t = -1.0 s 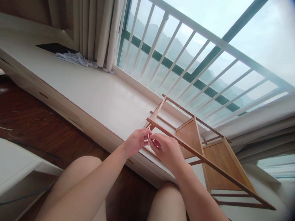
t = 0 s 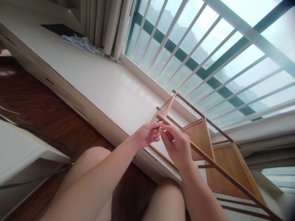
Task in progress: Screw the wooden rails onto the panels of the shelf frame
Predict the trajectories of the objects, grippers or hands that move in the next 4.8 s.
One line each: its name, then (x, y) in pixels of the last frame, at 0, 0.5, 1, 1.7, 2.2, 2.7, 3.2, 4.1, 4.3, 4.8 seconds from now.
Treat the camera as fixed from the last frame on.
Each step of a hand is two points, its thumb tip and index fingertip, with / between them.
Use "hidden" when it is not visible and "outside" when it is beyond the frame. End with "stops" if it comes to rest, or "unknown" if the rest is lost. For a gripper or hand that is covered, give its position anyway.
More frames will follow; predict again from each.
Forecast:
right hand: (163, 133)/(160, 131) (161, 134)/(160, 134) (158, 134)/(156, 136) (162, 133)/(162, 129) (162, 133)/(161, 130) (161, 134)/(159, 134) (160, 134)/(159, 135) (162, 131)/(161, 130) (161, 130)/(161, 130) (163, 133)/(161, 133)

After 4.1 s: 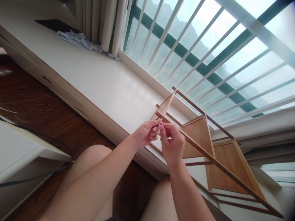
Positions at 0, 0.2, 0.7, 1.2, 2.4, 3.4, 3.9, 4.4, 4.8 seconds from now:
right hand: (162, 128)/(161, 127) (161, 128)/(160, 128) (162, 130)/(160, 130) (159, 129)/(155, 132) (160, 126)/(159, 127) (161, 129)/(157, 131) (160, 129)/(161, 128) (161, 128)/(160, 126) (161, 129)/(161, 128)

